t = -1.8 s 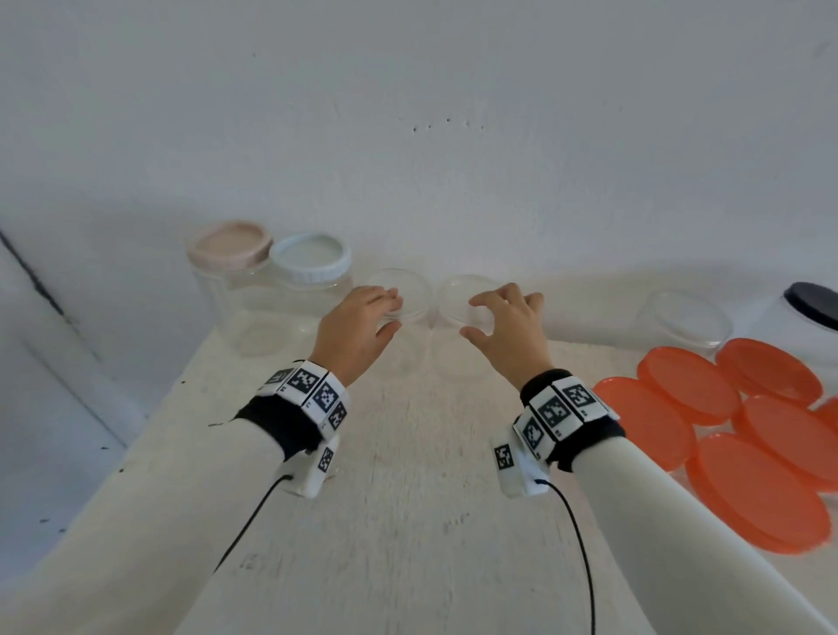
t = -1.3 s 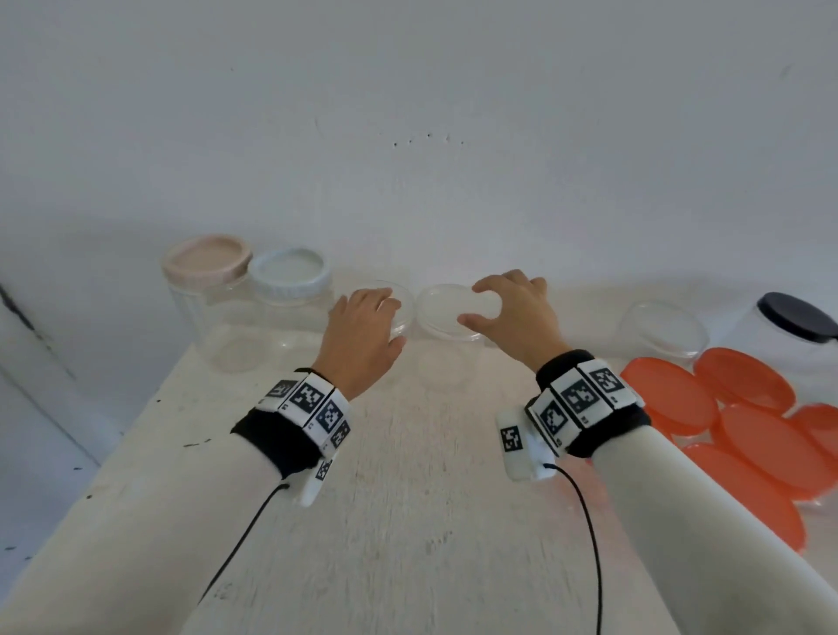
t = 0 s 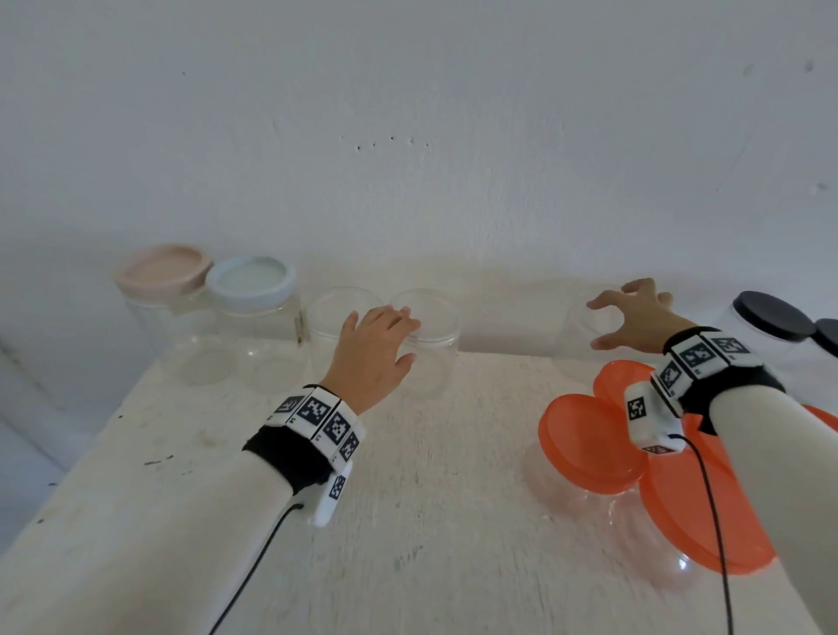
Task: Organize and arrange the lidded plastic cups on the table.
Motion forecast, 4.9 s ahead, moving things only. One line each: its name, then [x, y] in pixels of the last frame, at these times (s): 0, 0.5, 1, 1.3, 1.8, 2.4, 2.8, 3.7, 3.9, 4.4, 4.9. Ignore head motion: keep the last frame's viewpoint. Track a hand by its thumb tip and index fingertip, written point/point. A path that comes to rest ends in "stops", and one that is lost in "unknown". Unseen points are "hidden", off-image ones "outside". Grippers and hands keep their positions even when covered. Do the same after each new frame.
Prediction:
large clear jar with clear lid: [592, 334] [575, 334] [524, 277] [417, 258] [389, 272] [381, 270] stops
orange-lidded clear jar: [587, 462] [587, 462] [587, 462] [587, 462] [587, 462] [587, 462] [587, 462] [506, 454] [452, 443] [451, 435] [450, 433]
orange-lidded clear jar: [690, 521] [690, 521] [690, 521] [690, 521] [690, 521] [690, 521] [690, 521] [651, 519] [579, 454] [526, 380] [506, 360]
left hand: [413, 350]/[418, 316] [413, 350]/[419, 316] [426, 330]/[412, 272] [404, 289]/[373, 234] [372, 293]/[348, 256] [378, 292]/[321, 242] [517, 419]/[522, 378] [498, 468]/[492, 402] [452, 461]/[436, 400] [456, 459]/[432, 401] [459, 458]/[434, 401]
right hand: [591, 348]/[590, 307] [572, 338]/[594, 286] [520, 278]/[529, 219] [415, 253]/[437, 184] [398, 285]/[435, 218] [403, 283]/[441, 235] [527, 377]/[538, 332] [619, 505]/[592, 448] [551, 447]/[534, 400] [509, 383]/[503, 350] [502, 363]/[495, 331]

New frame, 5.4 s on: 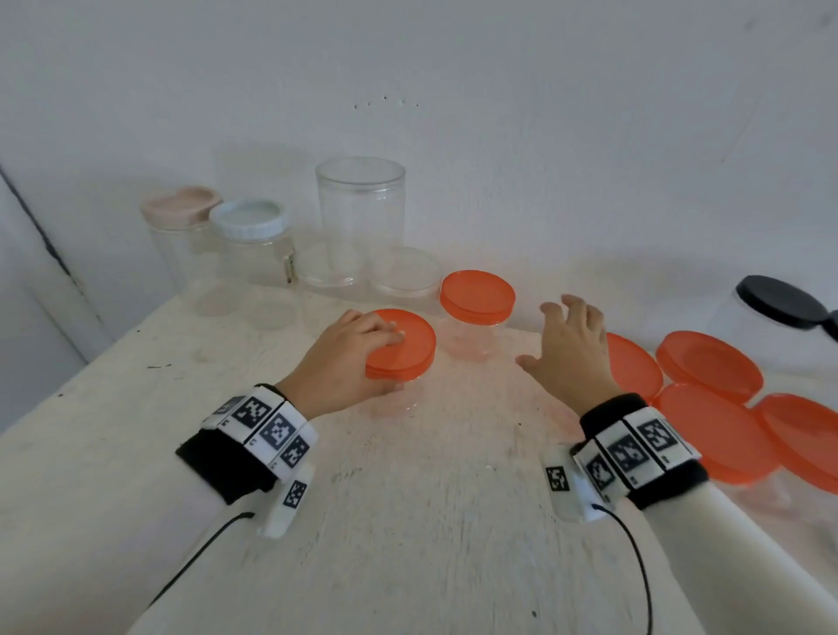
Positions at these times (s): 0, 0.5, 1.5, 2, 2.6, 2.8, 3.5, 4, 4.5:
orange-lidded clear jar: [397, 363] [421, 358] [423, 358] [422, 360] [422, 364] [445, 361] [495, 275] [494, 262] [490, 259]
orange-lidded clear jar: [632, 373] [572, 362] [544, 326] stops
orange-lidded clear jar: [717, 441] [717, 441] [717, 441] [717, 441] [661, 434] [623, 423] [600, 380] [582, 274] [569, 276]
left hand: [408, 385]/[405, 333] [433, 384]/[428, 332] [434, 383]/[431, 330] [431, 385]/[427, 337] [434, 390]/[417, 314] [460, 392]/[446, 308] [511, 299]/[486, 234] [501, 270]/[485, 236] [487, 281]/[486, 232]
right hand: [518, 354]/[547, 305] [576, 378]/[582, 342] [543, 336]/[548, 303] [562, 357]/[580, 313] [626, 443]/[661, 387] [591, 440]/[602, 374] [576, 412]/[612, 328] [553, 288]/[635, 230] [545, 313]/[602, 273]

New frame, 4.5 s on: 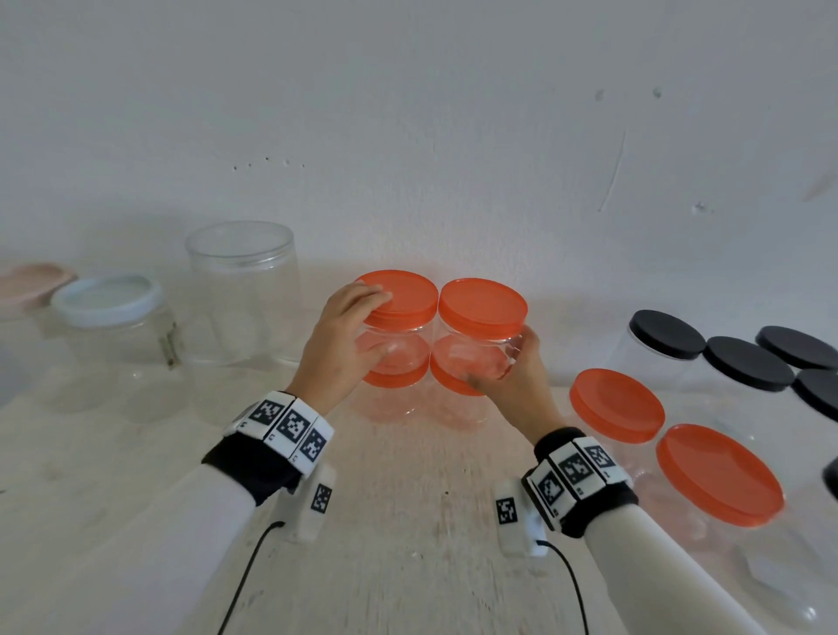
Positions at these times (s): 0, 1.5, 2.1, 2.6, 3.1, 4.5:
orange-lidded clear jar: [613, 420] [538, 386] stops
orange-lidded clear jar: [710, 491] [710, 491] [710, 491] [700, 478] [553, 457] [563, 342]
left hand: [395, 344]/[388, 293] [469, 359]/[479, 299] [463, 362]/[476, 301] stops
right hand: [459, 370]/[510, 322] [528, 395]/[535, 364] [563, 426]/[572, 380] [658, 466]/[668, 436] [534, 470]/[545, 423] [547, 365]/[630, 321]

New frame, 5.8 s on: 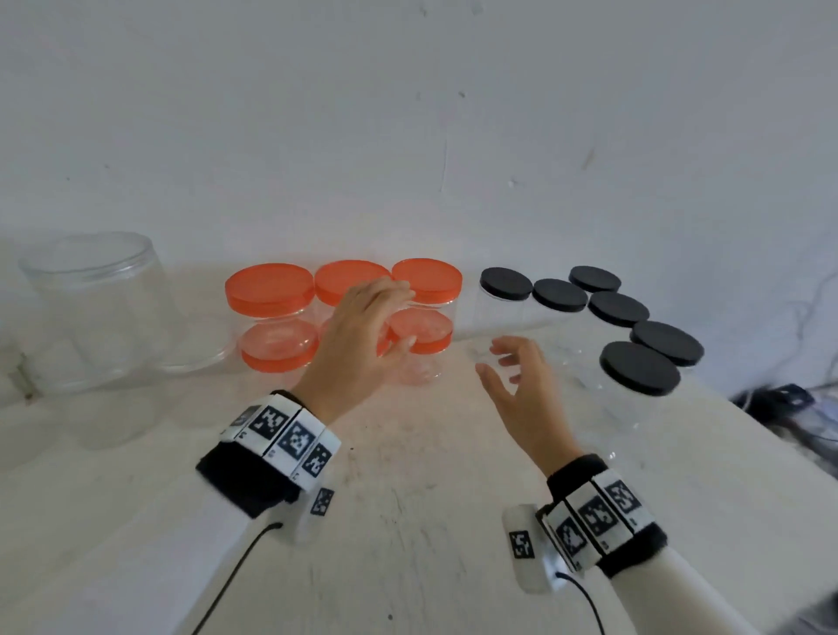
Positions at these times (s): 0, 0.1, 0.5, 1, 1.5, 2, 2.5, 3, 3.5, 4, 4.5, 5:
tall black-lidded clear jar: [666, 347] [666, 347] [666, 347] [650, 371] [545, 395] [505, 404] stops
tall black-lidded clear jar: [623, 399] [623, 399] [623, 399] [611, 388] [454, 386] [383, 385] [368, 386] stops
left hand: [414, 333]/[413, 292] [463, 357]/[460, 320] [606, 413]/[591, 367] [636, 388]/[600, 342] [489, 372]/[443, 335] [425, 369]/[343, 330] [395, 375]/[325, 339] stops
right hand: [478, 365]/[490, 344] [519, 374]/[527, 357] [697, 376]/[705, 355] [668, 366]/[674, 342] [576, 394]/[579, 364] [549, 374]/[532, 351] [499, 304]/[488, 264] [487, 311]/[470, 276] [479, 317]/[462, 281] [545, 320]/[528, 276] [532, 311]/[519, 276] [521, 308]/[506, 277]

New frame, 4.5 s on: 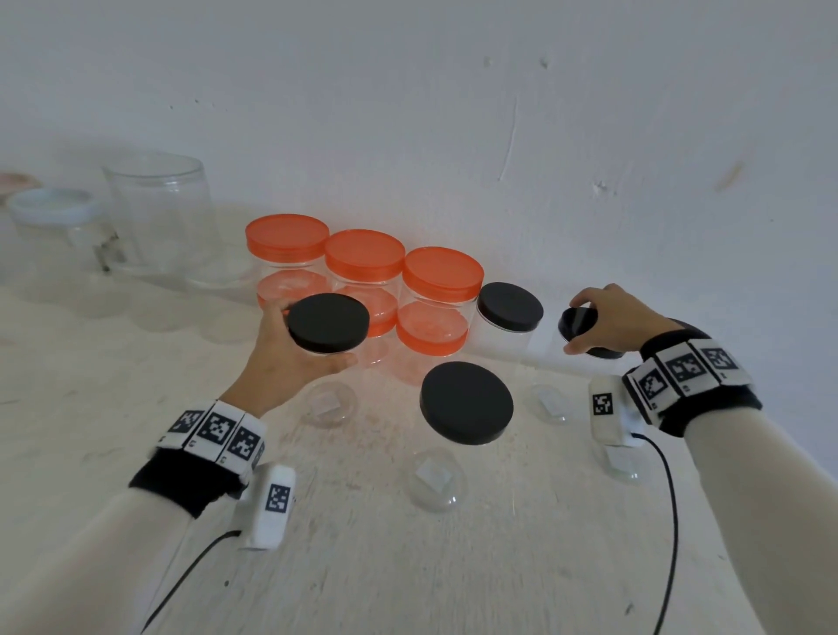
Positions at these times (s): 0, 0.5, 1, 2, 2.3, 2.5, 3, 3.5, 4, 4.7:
tall black-lidded clear jar: [571, 356] [556, 348] [575, 328] stops
tall black-lidded clear jar: [690, 411] [690, 411] [690, 411] [690, 411] [690, 411] [690, 411] [690, 411] [690, 411] [669, 418] [667, 440]
tall black-lidded clear jar: [454, 436] [454, 436] [454, 436] [564, 415] [565, 408] [563, 408] [560, 404] stops
tall black-lidded clear jar: [329, 357] [329, 357] [329, 357] [479, 396] [488, 394] [491, 390] [493, 385] [495, 386] [493, 366] [493, 366]
left hand: [351, 355]/[303, 297] [352, 356]/[303, 298] [351, 357]/[304, 296] [499, 404]/[473, 338] [504, 395]/[490, 337] [506, 390]/[477, 333] [506, 381]/[483, 329] [524, 373]/[495, 310] [598, 417]/[602, 339] [598, 415]/[599, 342]
right hand: [565, 350]/[571, 305] [550, 341]/[551, 300] [508, 309]/[516, 268] [559, 424]/[566, 359] [572, 414]/[570, 353] [573, 413]/[571, 352] [569, 408]/[574, 351] [593, 394]/[606, 346] [670, 403]/[667, 367] [711, 369]/[706, 337]

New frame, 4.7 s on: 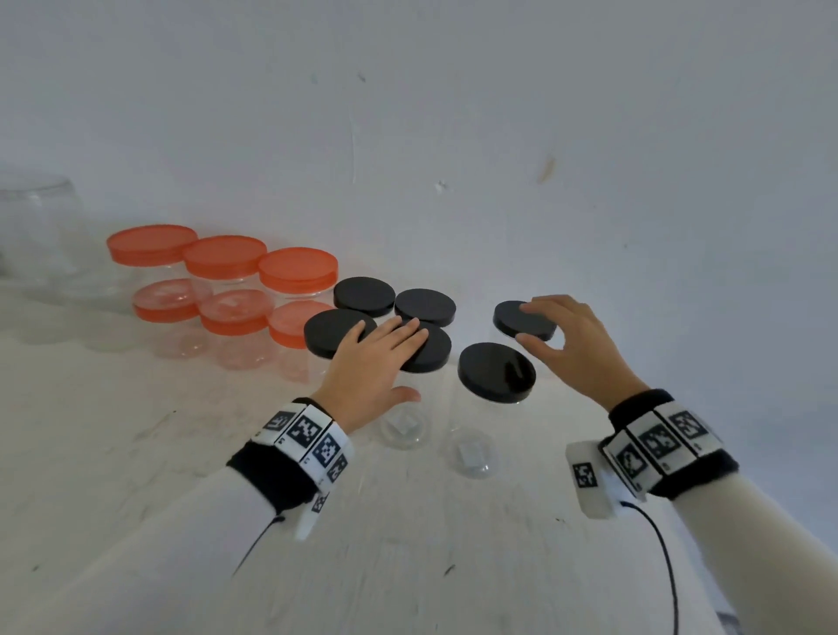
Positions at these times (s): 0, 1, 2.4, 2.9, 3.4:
tall black-lidded clear jar: [520, 334] [480, 333] [482, 325] stops
tall black-lidded clear jar: [333, 348] [333, 348] [348, 368] stops
left hand: [426, 386]/[428, 320] [427, 384]/[428, 317] [358, 372]/[330, 316] [358, 371]/[329, 311] [358, 358]/[324, 293]
right hand: [519, 335]/[521, 308] [477, 327]/[478, 304] [484, 407]/[477, 348] [482, 403]/[479, 345] [465, 396]/[470, 332]

